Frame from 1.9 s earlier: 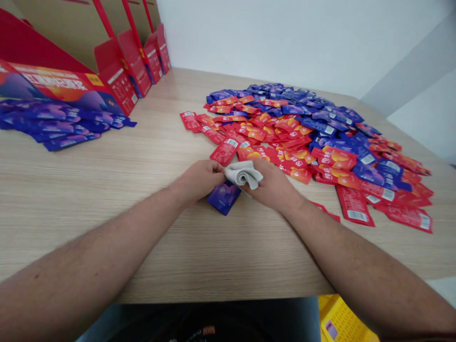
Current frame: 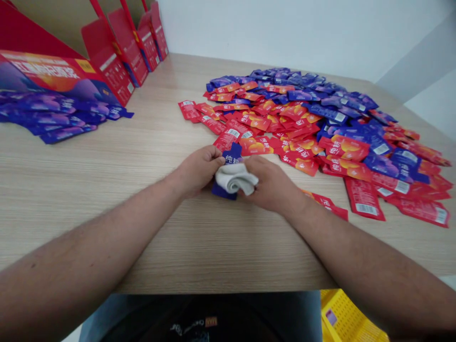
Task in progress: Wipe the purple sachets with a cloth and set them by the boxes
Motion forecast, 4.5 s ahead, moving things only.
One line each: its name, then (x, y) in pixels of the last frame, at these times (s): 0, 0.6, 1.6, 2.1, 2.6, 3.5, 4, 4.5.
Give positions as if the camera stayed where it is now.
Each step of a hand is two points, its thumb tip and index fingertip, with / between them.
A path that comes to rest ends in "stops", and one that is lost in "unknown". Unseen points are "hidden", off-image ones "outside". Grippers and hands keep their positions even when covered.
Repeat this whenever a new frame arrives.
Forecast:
white cloth: (236, 179) (244, 169) (229, 195) (249, 161) (248, 163) (235, 180) (239, 175) (272, 141)
purple sachet: (228, 174) (227, 169) (229, 166) (231, 176) (224, 188) (227, 176) (224, 176) (232, 164)
left hand: (226, 161)/(223, 163) (223, 158)/(222, 158) (225, 159)/(222, 159) (228, 164)/(224, 163) (231, 172)/(224, 171) (228, 165)/(222, 163) (225, 162)/(219, 160) (226, 154)/(224, 151)
right hand: (237, 187)/(235, 180) (239, 182)/(237, 174) (238, 189)/(234, 180) (240, 175)/(240, 166) (242, 169)/(240, 157) (237, 186)/(236, 177) (237, 187)/(235, 180) (258, 146)/(253, 139)

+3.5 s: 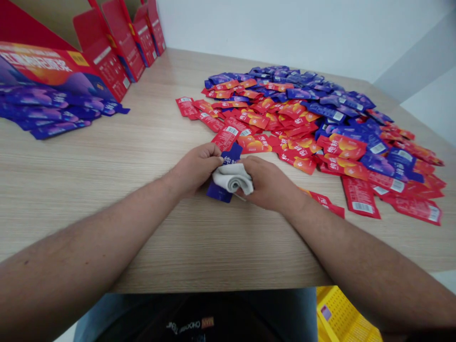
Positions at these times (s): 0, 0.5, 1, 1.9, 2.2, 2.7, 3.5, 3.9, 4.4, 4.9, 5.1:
white cloth: (233, 179) (236, 173) (270, 140) (257, 148) (254, 152) (244, 166) (230, 192) (234, 182) (241, 174) (251, 157) (257, 150)
purple sachet: (224, 174) (221, 174) (229, 162) (235, 164) (236, 169) (236, 181) (231, 159) (229, 153) (229, 162) (230, 187) (232, 186)
left hand: (226, 163)/(219, 161) (223, 160)/(216, 158) (224, 152)/(222, 149) (235, 155)/(235, 164) (232, 159)/(222, 162) (235, 165)/(226, 164) (226, 156)/(223, 156) (223, 153)/(219, 152) (226, 159)/(219, 159) (229, 172)/(221, 172) (228, 175)/(218, 176)
right hand: (235, 184)/(233, 175) (234, 186)/(232, 179) (256, 144)/(251, 138) (245, 155)/(245, 144) (243, 163)/(243, 151) (241, 171)/(240, 158) (238, 189)/(236, 183) (238, 188)/(237, 182) (239, 176)/(238, 166) (241, 165)/(239, 151) (242, 163)/(241, 149)

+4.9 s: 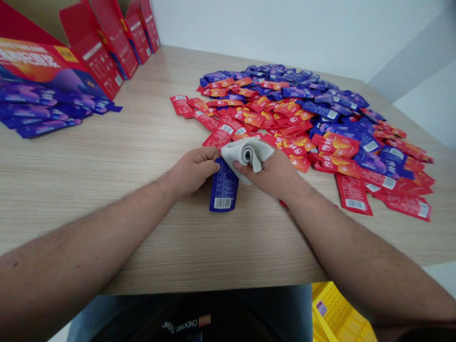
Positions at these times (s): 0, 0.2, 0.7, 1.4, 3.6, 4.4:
white cloth: (246, 155) (252, 148) (252, 147) (239, 164) (262, 143) (246, 160)
purple sachet: (224, 185) (226, 185) (226, 193) (218, 177) (226, 178) outside
left hand: (223, 170)/(215, 170) (223, 174)/(213, 174) (222, 178)/(214, 178) (220, 158)/(213, 157) (224, 163)/(212, 164) (6, 78)/(1, 71)
right hand: (235, 163)/(234, 149) (237, 161)/(236, 147) (240, 160)/(239, 147) (230, 176)/(227, 163) (250, 149)/(249, 137) (241, 164)/(242, 159)

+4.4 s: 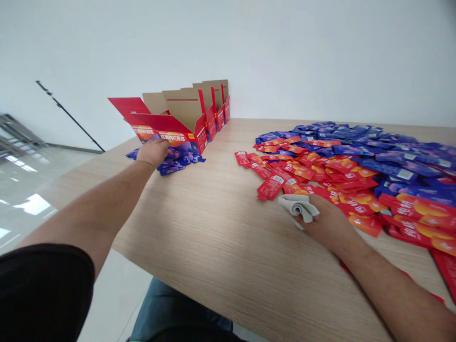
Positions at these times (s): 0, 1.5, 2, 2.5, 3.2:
white cloth: (299, 208) (291, 210) (292, 212) (291, 212) (282, 213)
left hand: (173, 151)/(173, 148) (212, 175)/(203, 169) (209, 176)/(199, 171) (210, 173)/(205, 172) (215, 178)/(213, 175)
right hand: (293, 211)/(293, 206) (292, 216)/(292, 210) (292, 218)/(293, 213) (292, 219)/(292, 214) (284, 222)/(282, 212)

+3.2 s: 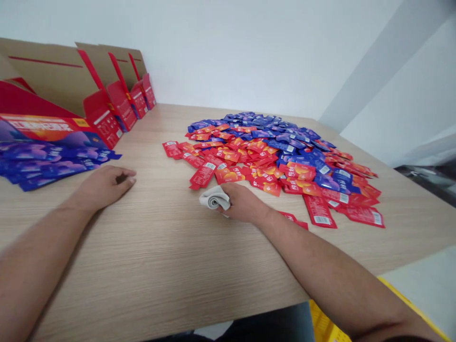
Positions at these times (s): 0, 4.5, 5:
white cloth: (214, 199) hidden (213, 211)
bunch of purple sachets: hidden (305, 177) (303, 146)
purple sachet: hidden (307, 177) (308, 136)
left hand: (134, 179)/(134, 175) (293, 183)/(297, 172) (296, 153)/(298, 135)

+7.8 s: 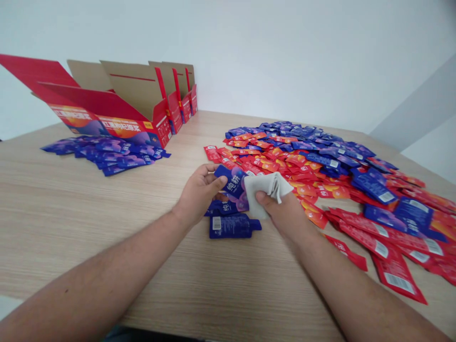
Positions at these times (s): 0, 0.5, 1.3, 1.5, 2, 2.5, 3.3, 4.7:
white cloth: (265, 190) (247, 208) (247, 217) (256, 205) (257, 201) (251, 213) (257, 199) (258, 201)
purple sachet: (235, 187) (234, 192) (240, 209) (239, 215) (239, 213) stops
left hand: (229, 178)/(222, 170) (226, 182)/(222, 188) (244, 199)/(234, 201) (244, 197)/(235, 200) (242, 197)/(233, 200) stops
right hand: (253, 192)/(252, 183) (238, 210)/(233, 201) (248, 212)/(245, 202) (251, 206)/(251, 198) (251, 205)/(249, 196) (248, 212)/(247, 201) (254, 204)/(251, 196) (251, 207)/(250, 197)

